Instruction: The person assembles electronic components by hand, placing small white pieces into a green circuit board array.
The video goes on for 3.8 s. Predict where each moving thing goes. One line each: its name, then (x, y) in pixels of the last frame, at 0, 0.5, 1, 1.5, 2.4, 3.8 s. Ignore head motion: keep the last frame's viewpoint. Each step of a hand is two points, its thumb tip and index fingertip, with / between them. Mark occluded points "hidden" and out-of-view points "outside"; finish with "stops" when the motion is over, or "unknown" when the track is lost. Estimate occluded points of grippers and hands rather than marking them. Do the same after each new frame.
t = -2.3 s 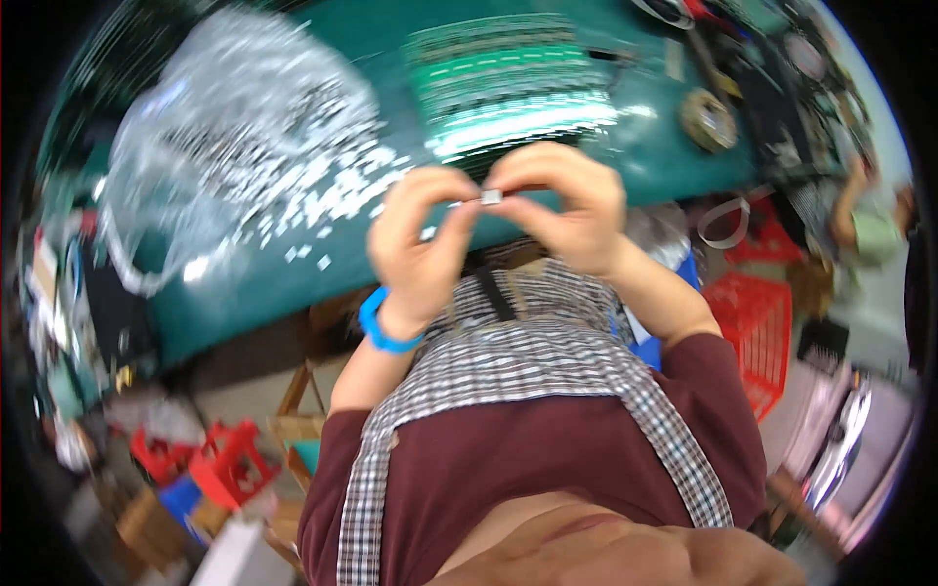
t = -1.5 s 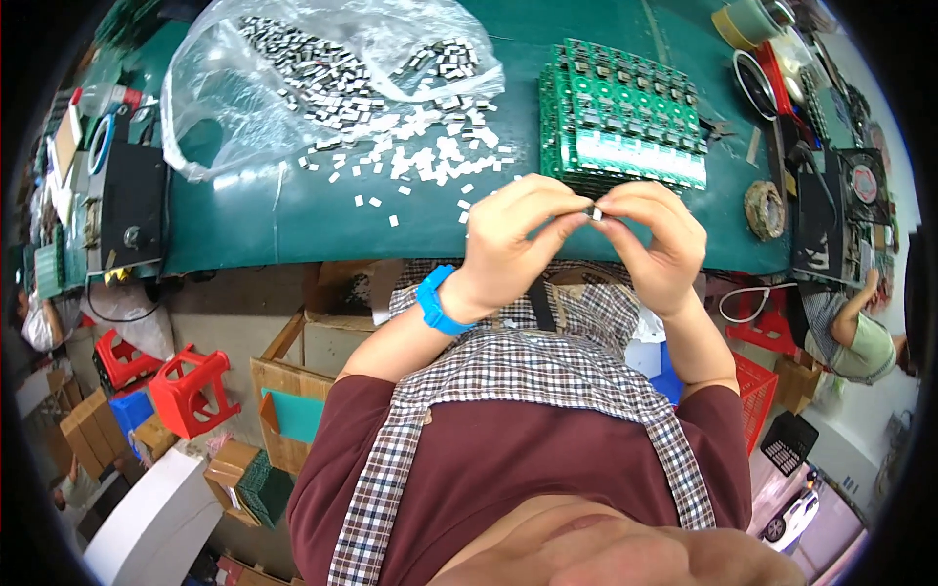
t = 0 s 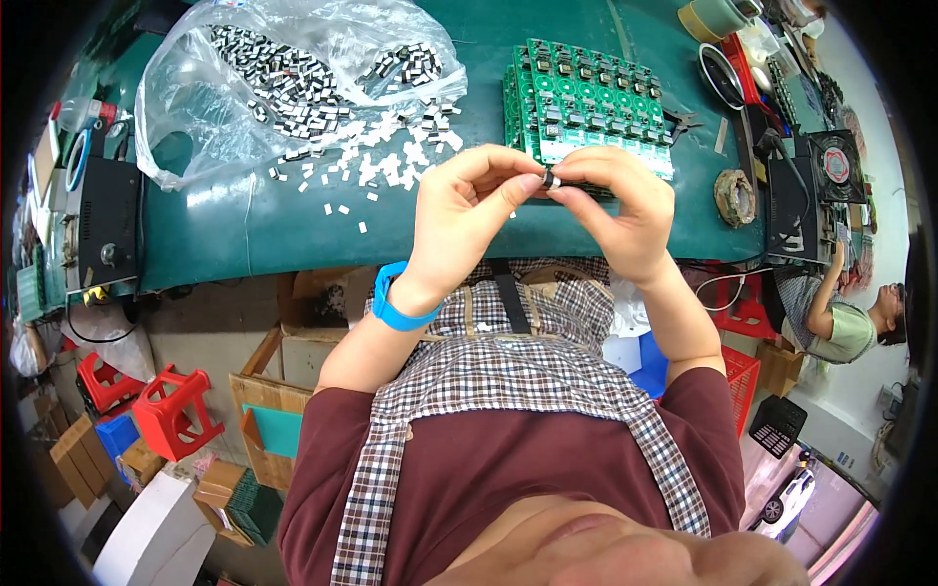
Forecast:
small black and white component: (551, 180) (572, 212) (565, 189) (573, 126) hidden hidden
small black and white component: hidden hidden hidden hidden (549, 183) (579, 157)
left hand: (539, 185)/(538, 175) (557, 221)/(551, 209) (548, 194)/(547, 186) (441, 145)/(445, 126) (530, 190)/(539, 176) (518, 165)/(520, 161)
right hand: (556, 192)/(561, 171) (563, 227)/(561, 206) (573, 196)/(578, 179) (593, 141)/(586, 124) (545, 198)/(556, 176) (583, 170)/(585, 155)

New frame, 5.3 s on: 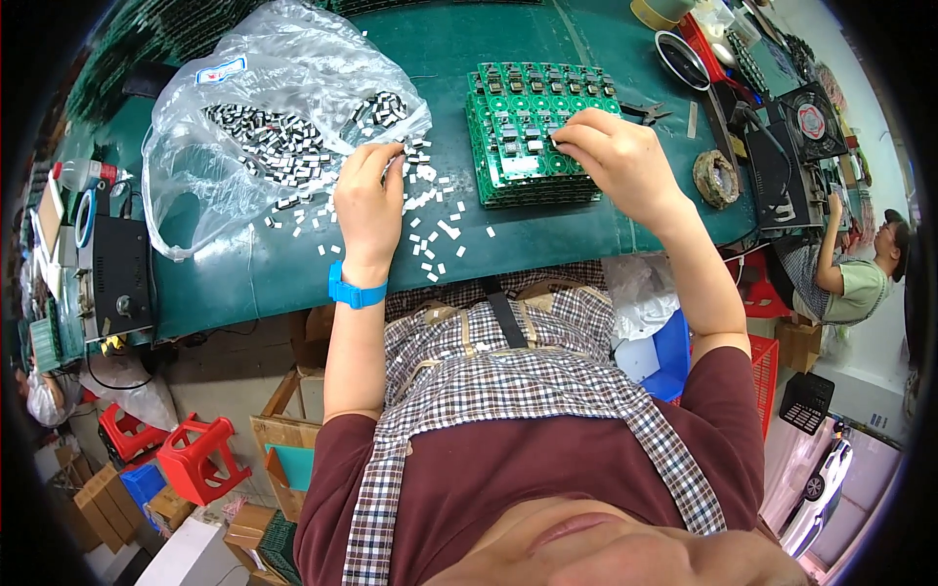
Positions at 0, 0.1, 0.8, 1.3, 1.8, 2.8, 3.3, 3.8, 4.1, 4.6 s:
small black and white component: hidden hidden (517, 224) (540, 222) (548, 235) (537, 236) (548, 242) (581, 156) (578, 142) (576, 141)
left hand: (398, 158)/(398, 149) (399, 160)/(400, 150) (507, 221)/(505, 212) (527, 228)/(517, 219) (540, 239)/(528, 230) (523, 238)/(517, 231) (531, 246)/(532, 234) (479, 195)/(486, 182) (398, 160)/(395, 142) (401, 156)/(392, 158)
right hand: (569, 147)/(566, 137) (568, 149)/(565, 140) (523, 230)/(523, 210) (535, 228)/(539, 211) (543, 241)/(548, 222) (539, 244)/(543, 224) (546, 249)/(554, 230) (584, 166)/(586, 152) (588, 149)/(586, 136) (587, 148)/(586, 137)

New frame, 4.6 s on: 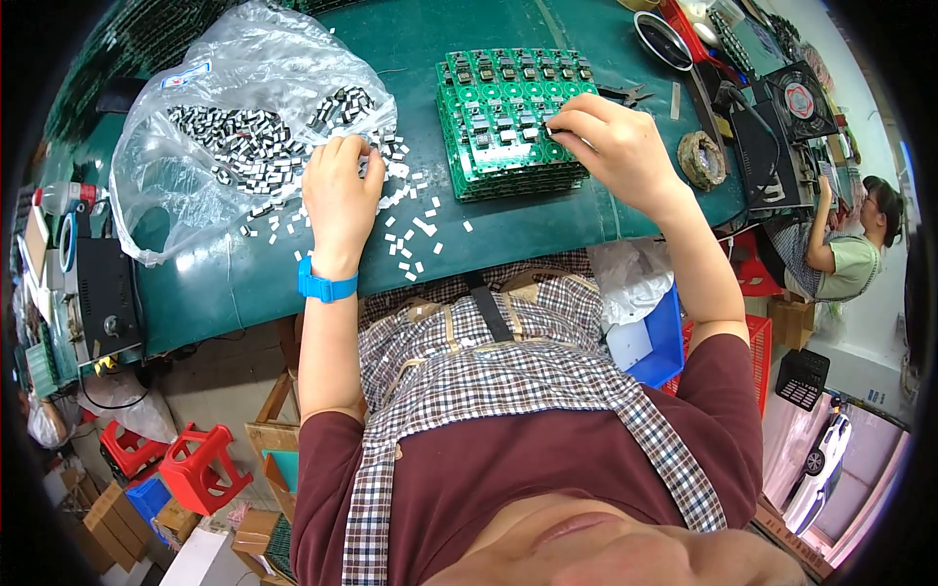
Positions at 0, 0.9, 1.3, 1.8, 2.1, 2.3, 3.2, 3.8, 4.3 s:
small black and white component: hidden (507, 215) (522, 227) (528, 234) (527, 230) (533, 226) (538, 256) (540, 254) (580, 144)
left hand: (372, 154)/(363, 156) (491, 226)/(490, 212) (507, 236)/(503, 219) (515, 238)/(508, 231) (520, 242)/(513, 230) (521, 233)/(519, 214) (519, 259)/(524, 247) (523, 251)/(531, 235) (425, 171)/(430, 152)
right hand: (564, 134)/(562, 123) (515, 227)/(510, 197) (518, 238)/(519, 209) (525, 241)/(533, 222) (529, 240)/(536, 219) (534, 233)/(541, 216) (535, 260)/(540, 239) (540, 258)/(548, 246) (588, 154)/(588, 138)

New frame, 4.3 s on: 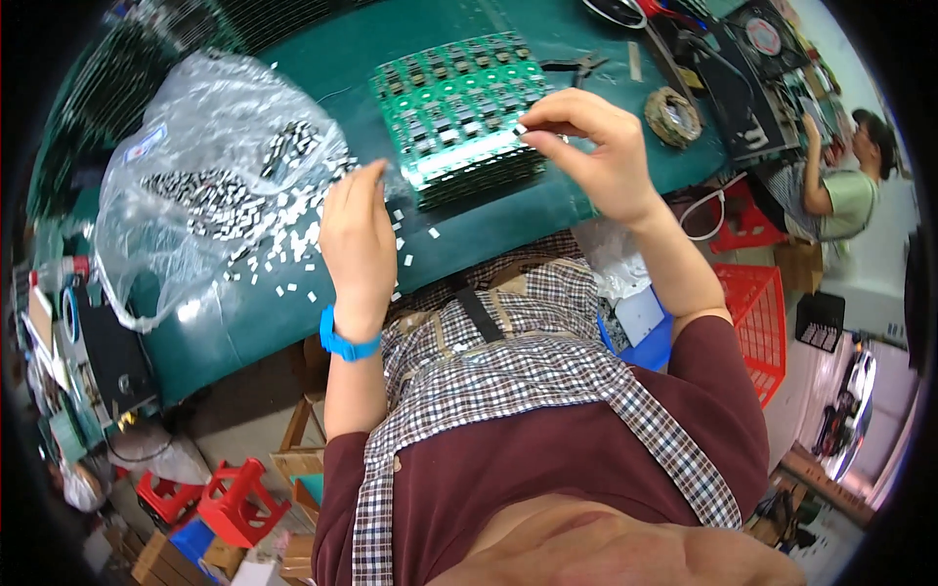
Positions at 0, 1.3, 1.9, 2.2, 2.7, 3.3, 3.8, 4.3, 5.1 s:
small black and white component: hidden (431, 219) (482, 197) (483, 215) (492, 246) (500, 242) (530, 120) (534, 107) hidden
left hand: (378, 190)/(378, 170) (418, 218)/(418, 173) (462, 223)/(455, 193) (471, 228)/(462, 221) (484, 253)/(469, 245) (493, 248)/(479, 238) (386, 195)/(384, 180) (338, 193)/(331, 176) (324, 185)/(323, 174)
right hand: (532, 137)/(528, 120) (470, 228)/(446, 182) (488, 211)/(486, 188) (492, 223)/(486, 205) (494, 257)/(490, 232) (496, 250)/(502, 227) (541, 126)/(540, 109) (546, 111)/(545, 101) (553, 116)/(543, 100)

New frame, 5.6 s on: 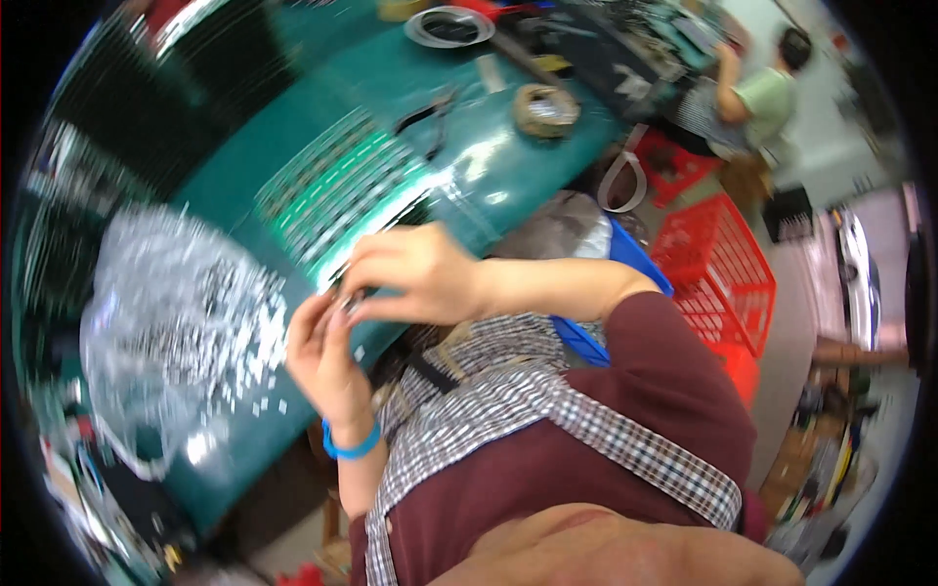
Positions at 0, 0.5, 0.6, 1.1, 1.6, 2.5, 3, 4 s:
green circuit board panel: (344, 193) (344, 193) (344, 193) (344, 193) (344, 193) (336, 190) (335, 189) outside
small black and white component: (346, 303) (385, 300) (383, 306) (395, 294) (415, 151) (416, 158) hidden hidden
left hand: (337, 311)/(323, 290) (377, 309)/(368, 304) (376, 312)/(367, 307) (392, 308)/(377, 296) (352, 299)/(345, 303) (358, 250)/(299, 212) (357, 252)/(293, 218) (167, 83)/(149, 87)
right hand: (360, 315)/(355, 290) (386, 316)/(374, 293) (387, 318)/(374, 298) (401, 301)/(391, 286) (428, 154)/(419, 140) (436, 157)/(423, 154) (447, 145)/(431, 138) outside

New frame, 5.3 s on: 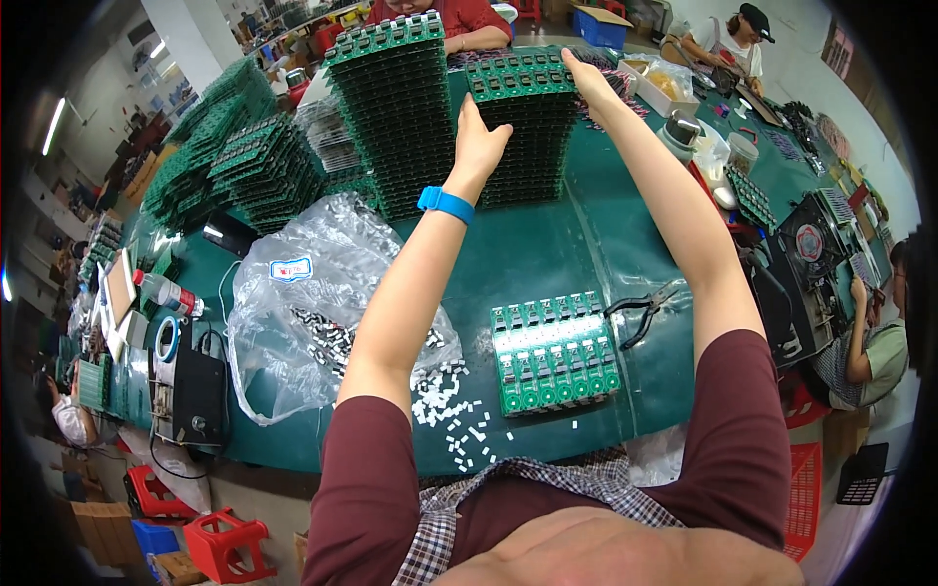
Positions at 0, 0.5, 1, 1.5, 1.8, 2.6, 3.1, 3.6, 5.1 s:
small black and white component: hidden hidden hidden hidden hidden (491, 420) (519, 421) (514, 413) (509, 330)
left hand: (512, 125)/(463, 92) (506, 120)/(453, 88) (493, 110)/(455, 88) (437, 248)/(441, 212) (367, 392)/(365, 385) (486, 426)/(483, 413) (511, 425)/(506, 419) (505, 420)/(507, 404) (466, 393)/(463, 378)
right hand: (561, 46)/(561, 64) (569, 46)/(569, 62) (564, 53)/(567, 61) (636, 100)/(623, 105) (617, 283)/(600, 276) (499, 430)/(496, 415) (517, 429)/(518, 414) (517, 419)/(517, 405) (521, 337)/(517, 328)

